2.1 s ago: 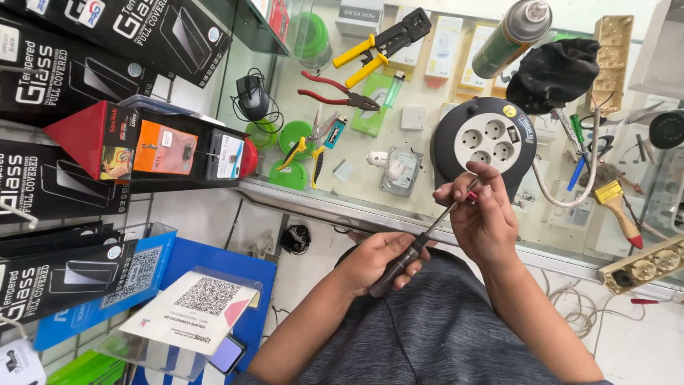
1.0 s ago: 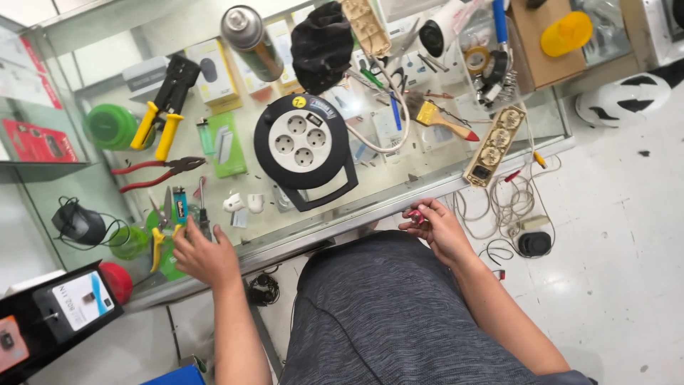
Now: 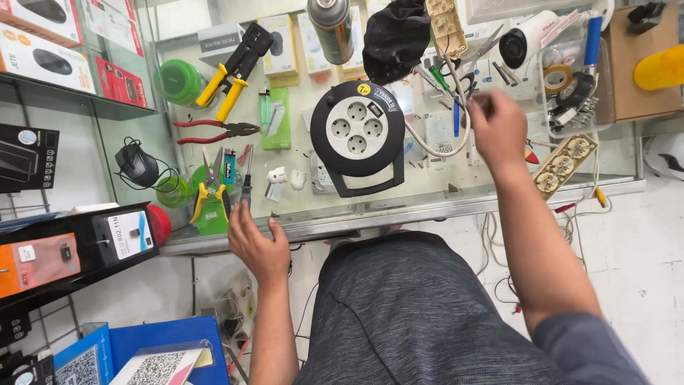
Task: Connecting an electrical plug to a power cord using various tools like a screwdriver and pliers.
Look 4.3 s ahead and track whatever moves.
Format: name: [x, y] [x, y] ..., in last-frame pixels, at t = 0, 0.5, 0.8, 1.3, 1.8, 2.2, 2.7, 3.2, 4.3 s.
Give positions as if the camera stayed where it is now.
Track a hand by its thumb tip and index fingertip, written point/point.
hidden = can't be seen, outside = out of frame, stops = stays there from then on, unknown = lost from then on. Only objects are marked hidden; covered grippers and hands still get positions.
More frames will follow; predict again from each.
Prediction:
red plug insert: hidden hidden hidden [486, 167] [464, 177] [465, 181] [462, 188] [458, 199] hidden
black extension cord reel: [358, 128] [358, 128] [345, 143] stops
white power cord: [462, 144] [458, 150] [418, 174] [366, 220] [359, 228] [360, 235] [355, 238] [351, 241] [415, 231]
left hand: [269, 223]/[245, 202] [319, 204]/[323, 186] [458, 160]/[467, 136] [436, 204]/[446, 219] [426, 204]/[432, 216] [446, 214]/[444, 229] [442, 218]/[434, 238] [446, 226]/[435, 244] [381, 222]/[391, 213]
right hand: [463, 105]/[471, 103] [476, 73]/[480, 83] [446, 158]/[448, 160] [501, 177]/[492, 152] [484, 180]/[470, 163] [489, 180]/[471, 167] [488, 179]/[462, 173] [483, 187]/[456, 186] [446, 178]/[439, 183]

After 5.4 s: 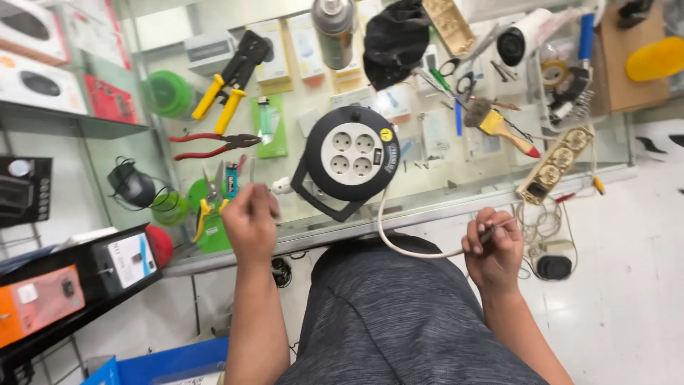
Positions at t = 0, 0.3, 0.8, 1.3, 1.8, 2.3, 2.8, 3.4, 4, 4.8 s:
red plug insert: hidden hidden hidden hidden hidden [417, 186] [412, 197] [407, 210] [416, 210] [428, 209]
white power cord: [411, 253] [412, 251] [407, 252] [407, 244] [407, 247] [391, 248] [393, 248] [394, 254] stops
yellow-handled snips: [212, 200] [212, 200] [212, 200] [212, 200] [216, 199] [239, 218] [359, 218] [363, 240] [371, 257] [342, 235]
left hand: [268, 190]/[277, 213] outside [361, 369]/outside [185, 235]/[185, 228] [239, 209]/[196, 204] [265, 234]/[244, 204] [356, 252]/[350, 188] [367, 277]/[364, 221] [379, 294]/[377, 238] [354, 280]/[344, 219]
right hand: [498, 226]/[491, 224] [501, 217]/[497, 217] [485, 201]/[482, 199] [453, 182]/[454, 185] [441, 190]/[440, 189] [397, 185]/[396, 186] [398, 196]/[396, 196] [384, 221]/[385, 219] [396, 235]/[398, 239] [411, 209]/[405, 213]

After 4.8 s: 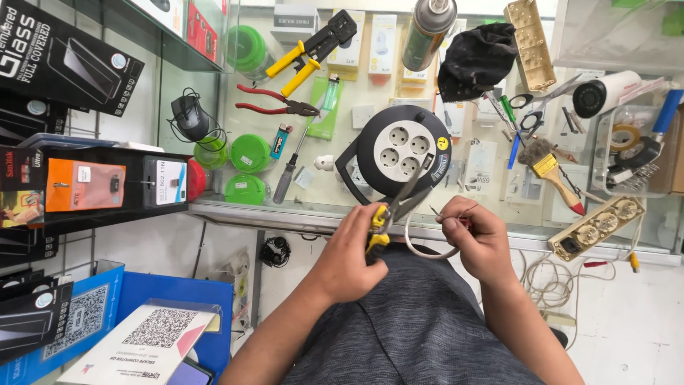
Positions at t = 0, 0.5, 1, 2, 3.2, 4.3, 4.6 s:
red plug insert: [466, 224] hidden hidden hidden hidden hidden [435, 228]
white power cord: [423, 255] [428, 258] [427, 255] [415, 255] [406, 225] [423, 247] [408, 218]
yellow-handled snips: [388, 215] [409, 232] [414, 241] [311, 191] [291, 180] stops
left hand: [376, 265]/[386, 206] [388, 266]/[407, 207] [389, 279]/[412, 229] [329, 213]/[298, 192] [395, 254]/[392, 239] [325, 245]/[318, 261] [372, 246]/[376, 223]
right hand: [449, 219]/[442, 220] [444, 226]/[439, 233] [434, 239]/[439, 253] [449, 213]/[446, 225] [408, 249]/[410, 258] [440, 249]/[441, 254] [410, 245]/[409, 241]

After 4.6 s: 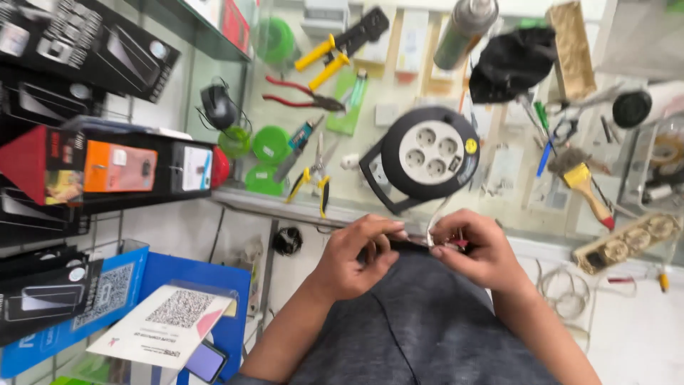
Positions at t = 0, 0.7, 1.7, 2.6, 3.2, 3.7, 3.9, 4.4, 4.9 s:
red plug insert: [458, 241] [453, 244] [458, 249] [489, 247] [507, 246] [496, 238] [487, 237] [475, 242] [475, 239]
white power cord: [432, 228] [430, 266] [432, 237] [434, 235] [443, 268] stops
teal lighter: [301, 136] [301, 136] [301, 136] [301, 136] [303, 136] [328, 155] [408, 224] [432, 237] [436, 238]
left hand: [393, 253]/[400, 230] [414, 242]/[414, 243] [412, 255]/[418, 239] [391, 236]/[396, 258] [299, 140]/[298, 128] [329, 157]/[335, 148] [401, 201]/[413, 202] [430, 214]/[433, 242] [431, 212]/[435, 241]
right hand: [431, 255]/[430, 251] [420, 248]/[423, 246] [425, 252]/[427, 252] [426, 258]/[426, 260] [489, 245]/[490, 242] [476, 228]/[484, 235] [466, 226]/[476, 234] [447, 232]/[458, 241] [447, 231]/[454, 237]

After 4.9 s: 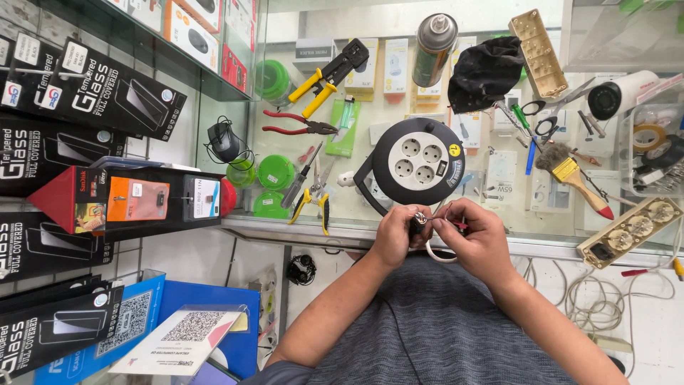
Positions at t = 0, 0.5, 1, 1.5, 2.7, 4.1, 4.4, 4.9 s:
teal lighter: [417, 224] [415, 220] [305, 158] [296, 166] [296, 166] [296, 166] [296, 166] [294, 172]
left hand: [418, 205]/[426, 232] [418, 204]/[426, 231] [309, 160]/[307, 154] [407, 214]/[411, 197] [384, 212]/[388, 199] [333, 179]/[332, 201] [295, 190]/[297, 189] [293, 180]/[294, 166]
right hand: [435, 220]/[442, 226] [433, 218]/[439, 221] [442, 217]/[453, 225] [442, 215]/[452, 225] [438, 221]/[450, 231] [450, 192]/[450, 199] [457, 191]/[454, 197] [430, 217]/[422, 219]

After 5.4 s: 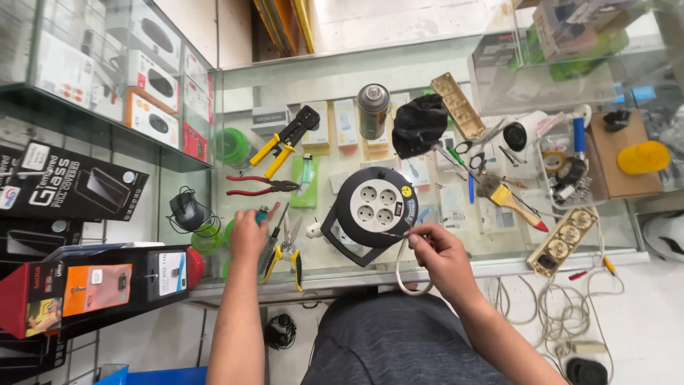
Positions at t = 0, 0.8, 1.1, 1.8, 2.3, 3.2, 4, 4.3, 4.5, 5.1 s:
teal lighter: [261, 215] [331, 251] [353, 255] [358, 253] [360, 251] stops
left hand: [262, 222]/[257, 214] [341, 233]/[364, 231] [364, 235]/[376, 253] [367, 232]/[378, 254] [367, 231]/[379, 250] [368, 230]/[379, 247] [368, 229]/[381, 245] [369, 230]/[380, 249] stops
right hand: [413, 237]/[408, 237] [380, 251]/[383, 264] [380, 255]/[388, 270] [379, 255]/[384, 267] stops

